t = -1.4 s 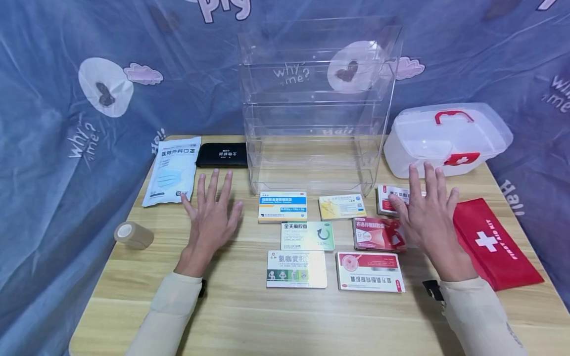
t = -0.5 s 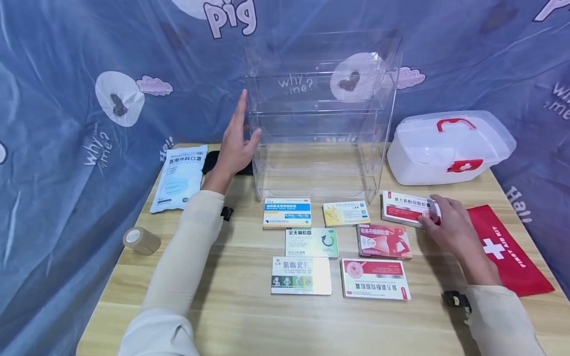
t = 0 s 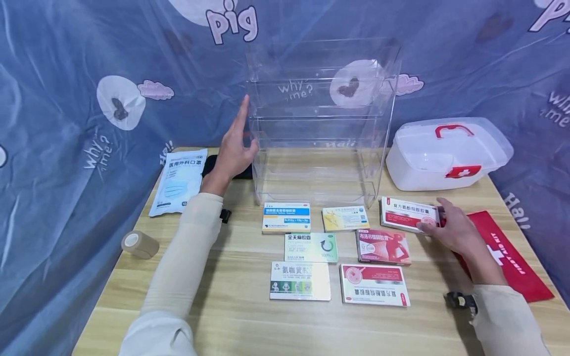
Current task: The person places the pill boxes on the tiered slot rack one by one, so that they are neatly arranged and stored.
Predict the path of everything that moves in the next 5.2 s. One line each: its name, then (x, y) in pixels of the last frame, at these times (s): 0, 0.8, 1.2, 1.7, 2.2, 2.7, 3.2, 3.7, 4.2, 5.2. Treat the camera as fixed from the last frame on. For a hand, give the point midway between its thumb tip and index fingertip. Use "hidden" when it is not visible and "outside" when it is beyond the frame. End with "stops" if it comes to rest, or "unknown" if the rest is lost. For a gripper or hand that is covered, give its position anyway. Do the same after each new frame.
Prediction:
white and red pill box: (410, 216) (417, 191) (403, 114) (350, 34) (326, 53) (287, 57) stops
red pill box: (383, 246) (383, 246) (383, 246) (383, 246) (383, 246) (383, 246) (383, 246) (383, 246) (384, 249) (416, 118)
right hand: (437, 214) (458, 191) (449, 107) (392, 20) (366, 35) (324, 41) (350, 65) (395, 197) (402, 247) (451, 109)

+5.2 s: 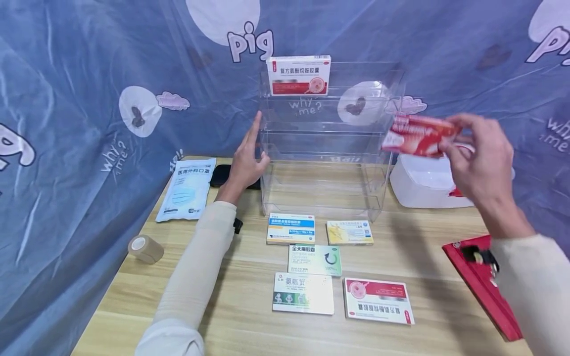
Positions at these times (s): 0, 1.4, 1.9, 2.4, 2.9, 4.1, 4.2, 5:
red pill box: (421, 136) (355, 76) stops
white and red pill box: (379, 301) (379, 301) (379, 301) (379, 301) (379, 298) (391, 155) (388, 136) (327, 120)
right hand: (455, 129) (386, 56) (399, 72) (405, 225) (397, 291) (428, 155) (424, 136) unknown

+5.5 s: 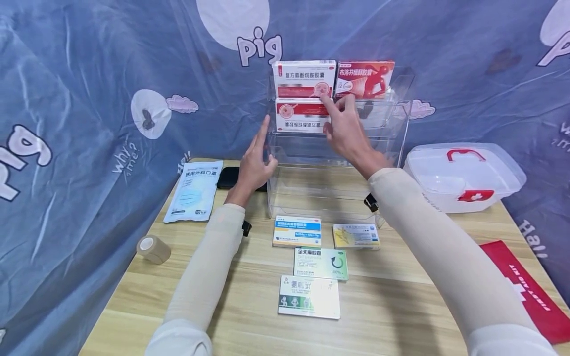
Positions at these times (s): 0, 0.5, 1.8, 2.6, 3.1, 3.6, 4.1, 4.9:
yellow and white pill box: (356, 235) (356, 235) (380, 251) (397, 127) (371, 104) (355, 119) stops
right hand: (332, 104) (360, 132) (401, 247) (434, 125) (406, 90) (388, 109) (384, 120) (343, 267)

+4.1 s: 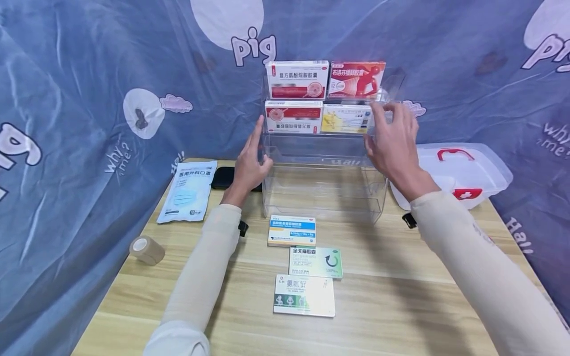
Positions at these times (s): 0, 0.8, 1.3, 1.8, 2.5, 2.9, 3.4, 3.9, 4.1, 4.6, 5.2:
white and green pill box with a ring logo: (315, 262) (316, 263) (324, 259) (355, 153) (324, 149) (291, 148) stops
white pill box with green picture strip: (304, 296) (304, 296) (304, 296) (304, 296) (304, 296) (304, 296) (304, 296) (304, 298) (308, 295) (326, 268) (359, 134)
right hand: (375, 119) (337, 265) (348, 253) (385, 152) (349, 142) (314, 145) (329, 185) (325, 282) (327, 295) (351, 260) (396, 131)

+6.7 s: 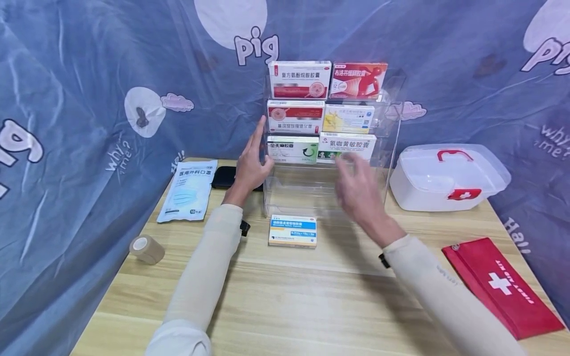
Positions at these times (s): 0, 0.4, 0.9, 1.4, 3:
blue, white and orange pill box: (293, 230) (293, 231) (293, 231) (312, 240) hidden
right hand: (342, 170) (319, 228) (326, 236) (332, 239) unknown

